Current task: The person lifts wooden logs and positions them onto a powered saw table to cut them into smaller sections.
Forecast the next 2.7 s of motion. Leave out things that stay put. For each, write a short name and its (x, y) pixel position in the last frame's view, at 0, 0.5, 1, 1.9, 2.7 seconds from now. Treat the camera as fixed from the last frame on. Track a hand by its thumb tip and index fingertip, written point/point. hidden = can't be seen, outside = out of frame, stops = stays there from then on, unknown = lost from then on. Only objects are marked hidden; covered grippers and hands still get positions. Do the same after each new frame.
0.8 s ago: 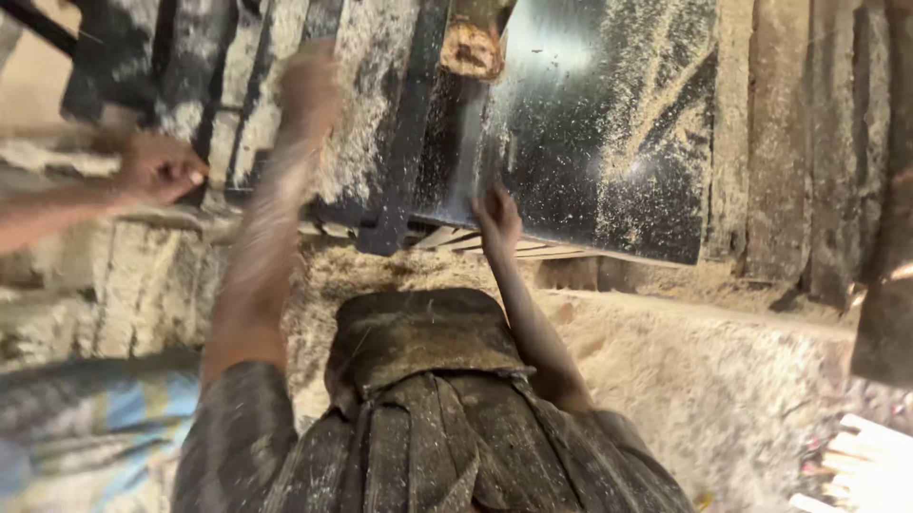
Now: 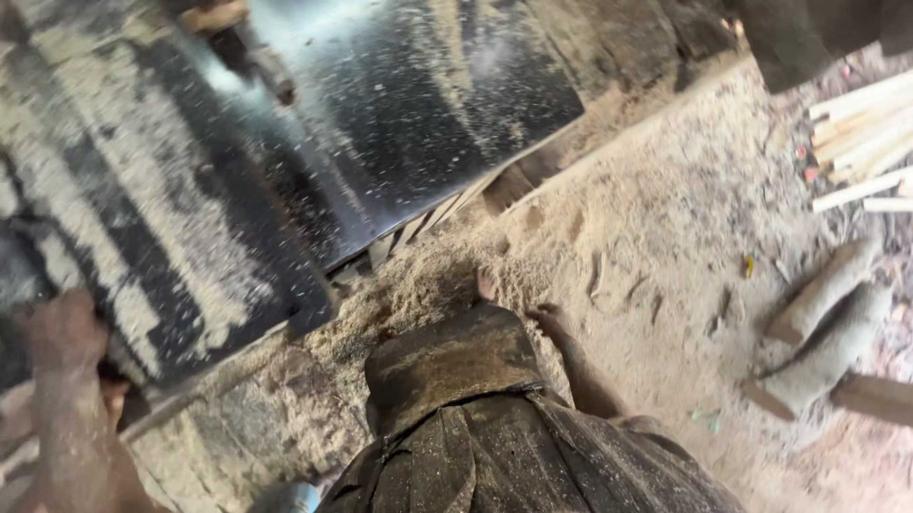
long bark-covered log: (778, 40) (778, 40) (711, 23) (473, 137) (395, 256)
left hand: (120, 337)/(110, 328) (240, 289)/(226, 283) (562, 178)/(547, 149) (428, 345)/(371, 287) (439, 313)/(460, 300)
right hand: (521, 304)/(530, 301) (804, 163)/(783, 177) (743, 118)/(706, 104) (431, 300)/(395, 317) (454, 342)/(475, 281)

